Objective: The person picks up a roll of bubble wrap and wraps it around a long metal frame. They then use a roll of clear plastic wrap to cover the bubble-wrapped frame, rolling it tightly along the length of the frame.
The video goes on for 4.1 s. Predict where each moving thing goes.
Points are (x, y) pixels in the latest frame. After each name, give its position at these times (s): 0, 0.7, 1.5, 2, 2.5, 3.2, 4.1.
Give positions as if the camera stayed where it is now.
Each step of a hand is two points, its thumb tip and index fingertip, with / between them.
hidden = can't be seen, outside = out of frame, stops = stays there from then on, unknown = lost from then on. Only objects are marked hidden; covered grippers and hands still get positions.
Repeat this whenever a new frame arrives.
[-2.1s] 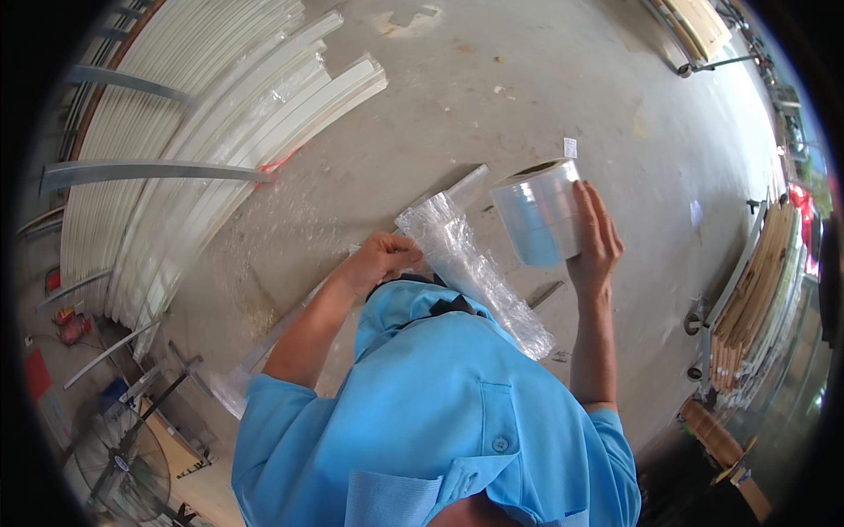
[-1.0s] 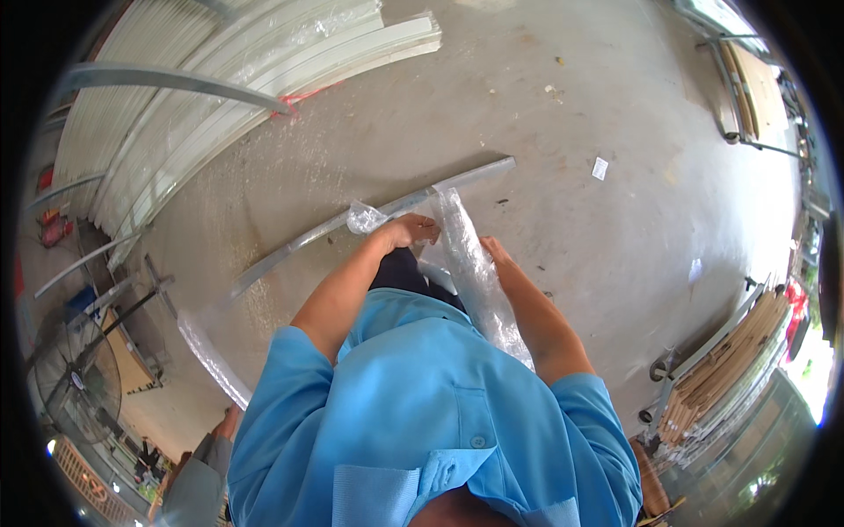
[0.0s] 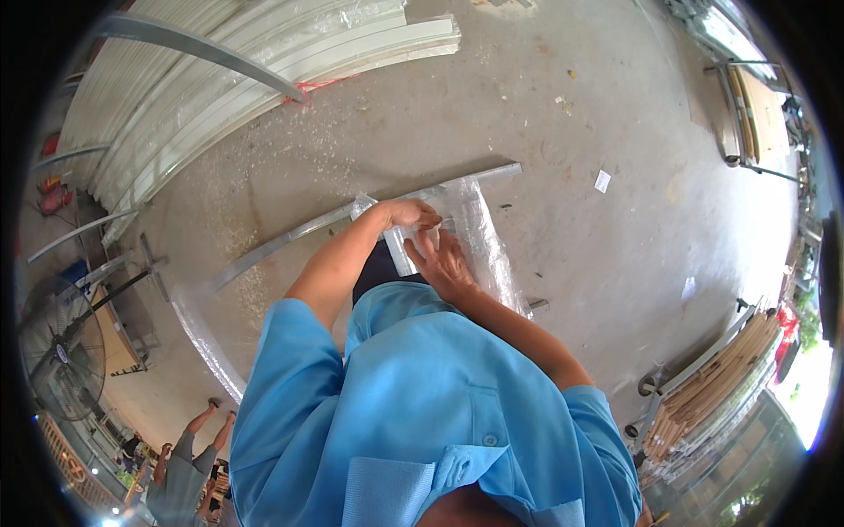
roll of clear plastic wrap: (410, 246) (394, 230) (450, 264) (427, 279) (374, 151) (545, 163) (435, 288)
left hand: (442, 221)/(427, 232) (429, 211)/(437, 212) (438, 236)/(446, 228) (410, 254)/(420, 261) (338, 114)/(354, 119) (462, 197)/(464, 189) (418, 320)/(423, 295)
right hand: (421, 258)/(412, 241) (416, 250)/(402, 238) (480, 266)/(471, 248) (488, 276)/(479, 256) (431, 137)/(369, 124) (560, 148)/(540, 133) (460, 286)/(445, 256)

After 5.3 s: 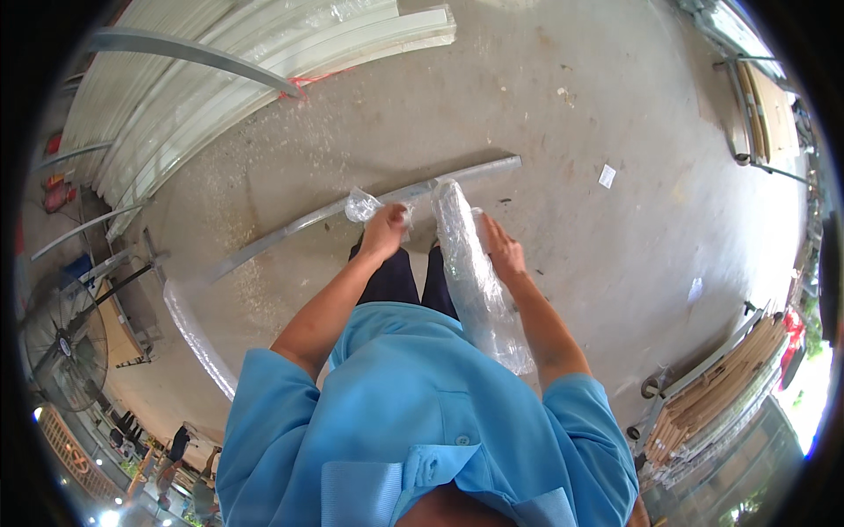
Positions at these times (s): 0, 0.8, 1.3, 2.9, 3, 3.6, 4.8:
roll of clear plastic wrap: (480, 233) (386, 274) (400, 300) (398, 288) (396, 293) (528, 265) (499, 312)
left hand: (410, 223)/(400, 205) (382, 267)/(384, 258) (402, 284)/(404, 276) (380, 312)/(387, 286) (379, 316)/(386, 289) (516, 222)/(511, 215) (461, 278)/(473, 266)
right hand: (488, 248)/(486, 214) (483, 271)/(485, 282) (443, 327)/(420, 301) (439, 290)/(429, 263) (445, 288)/(434, 260) (548, 282)/(556, 241) (530, 322)/(543, 298)

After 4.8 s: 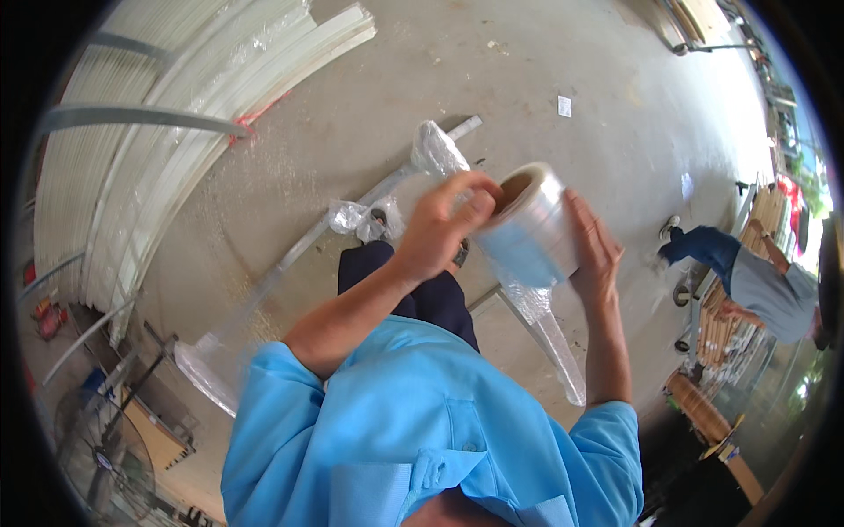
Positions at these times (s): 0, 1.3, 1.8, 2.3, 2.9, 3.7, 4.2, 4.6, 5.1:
roll of clear plastic wrap: (527, 227) (479, 283) (545, 213) (539, 216) (516, 218) (454, 273) (461, 316) (519, 311) (513, 312)
left hand: (478, 200)/(484, 192) (453, 313)/(454, 285) (525, 201)/(507, 190) (504, 279)/(501, 283) (505, 276)/(503, 278) (450, 298)/(439, 269) (457, 341)/(453, 315) (523, 324)/(515, 309) (506, 293)/(510, 287)
right hand: (560, 230)/(564, 195) (540, 250)/(546, 186) (572, 213)/(559, 191) (557, 216)/(547, 196) (530, 224)/(524, 193) (524, 232)/(531, 204) (493, 263)/(511, 229) (531, 315)/(535, 301) (537, 308)/(538, 294)

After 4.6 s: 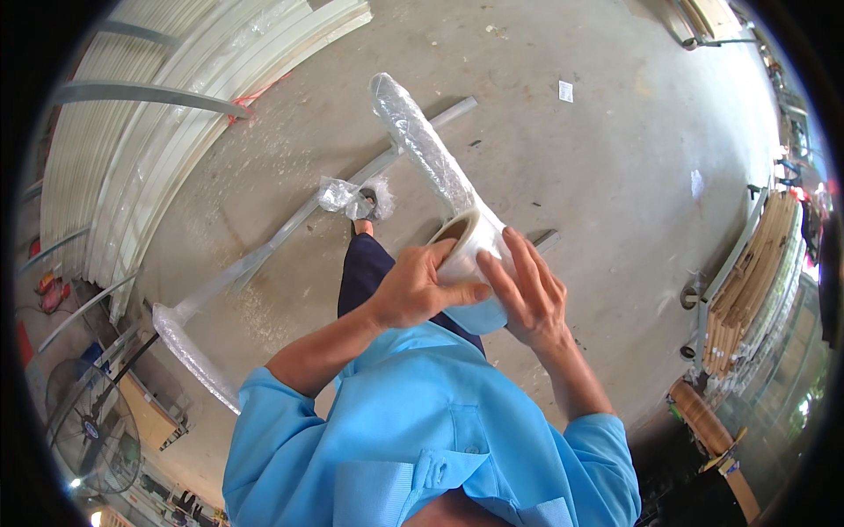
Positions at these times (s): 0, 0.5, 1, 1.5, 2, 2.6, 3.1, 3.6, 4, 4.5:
roll of clear plastic wrap: (473, 267) (455, 229) (524, 182) (443, 245) (507, 237) (546, 201) (461, 246) (490, 288) (581, 217) (455, 263)
left hand: (474, 281)/(471, 266) (480, 263)/(486, 258) (481, 272)/(485, 264) (422, 293)/(420, 263) (490, 273)/(478, 274) (481, 275)/(481, 272) (456, 281)/(445, 251) (448, 329)/(442, 301) (558, 189)/(547, 187) (430, 293)/(431, 258)
right hand: (494, 277)/(487, 251) (495, 264)/(487, 239) (539, 197)/(543, 171) (471, 277)/(456, 251) (547, 288)/(539, 230) (558, 219)/(569, 183) (479, 250)/(471, 220) (501, 264)/(498, 218) (562, 230)/(570, 186) (463, 265)/(454, 243)

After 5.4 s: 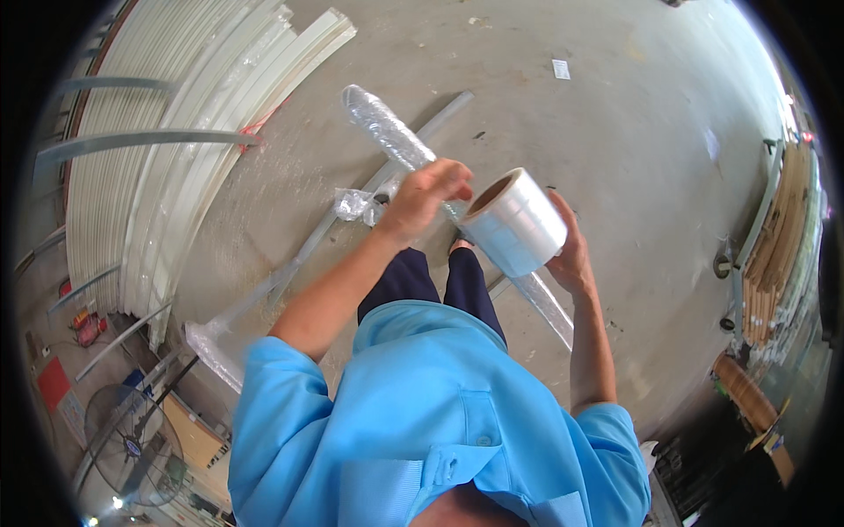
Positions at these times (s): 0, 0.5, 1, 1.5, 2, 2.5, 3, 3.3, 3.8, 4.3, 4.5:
sheet of bubble wrap: (359, 206) (359, 206) (359, 206) (375, 209) (378, 202) (395, 222) (447, 284) (429, 282) (533, 314) (590, 419) (665, 362)
left hand: (455, 168)/(462, 178) (353, 223)/(355, 230) (378, 230)/(371, 226) (374, 222)/(373, 224) (354, 224)/(368, 224) (391, 245)/(408, 247) (423, 358)/(441, 353) (375, 266)/(383, 266) (459, 301)/(500, 271) (625, 349)/(641, 356) (669, 341)/(686, 312)
right hand: (526, 249)/(545, 197) (563, 242)/(562, 228) (604, 326)/(622, 326) (631, 328)/(652, 328) (607, 313)/(623, 306) (596, 308)/(613, 300) (470, 293)/(462, 288) (449, 311)/(425, 289) (527, 402)/(525, 390) (576, 460)/(583, 452) (602, 433)/(630, 419)

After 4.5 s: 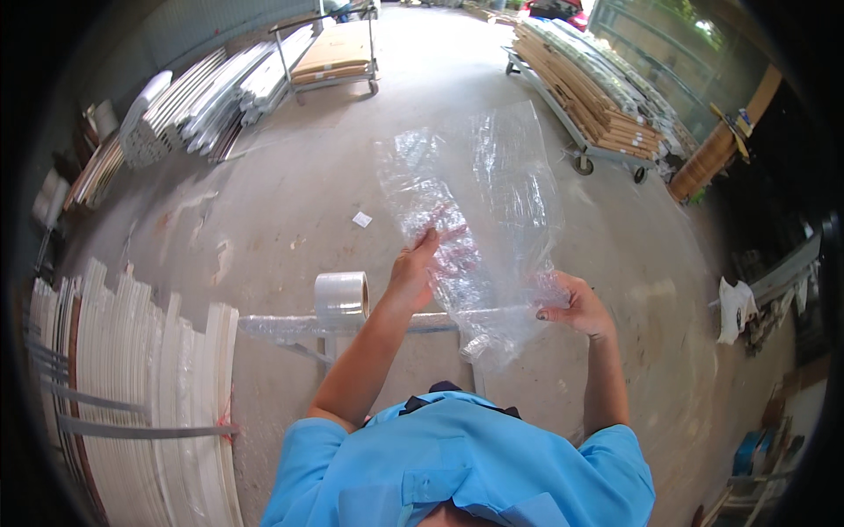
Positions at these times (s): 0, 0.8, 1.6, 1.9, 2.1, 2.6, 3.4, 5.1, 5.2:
sheet of bubble wrap: (472, 237) (409, 225) (394, 225) (367, 221) (358, 237) (422, 264) (458, 332) (468, 321) (469, 320)
left hand: (435, 230)/(443, 212) (395, 230)/(378, 204) (364, 221)/(393, 198) (294, 205)/(325, 177) (276, 212)/(303, 185) (325, 256)/(348, 226) (396, 329)/(389, 337) (395, 340)/(391, 344) (397, 340)/(390, 342)
right hand: (536, 315)/(530, 283) (456, 283)/(486, 195) (422, 289)/(414, 234) (475, 277)/(486, 244) (480, 302)/(477, 277) (475, 282)/(461, 258) (481, 309)/(489, 308) (408, 343)/(393, 315) (407, 342)/(393, 315)

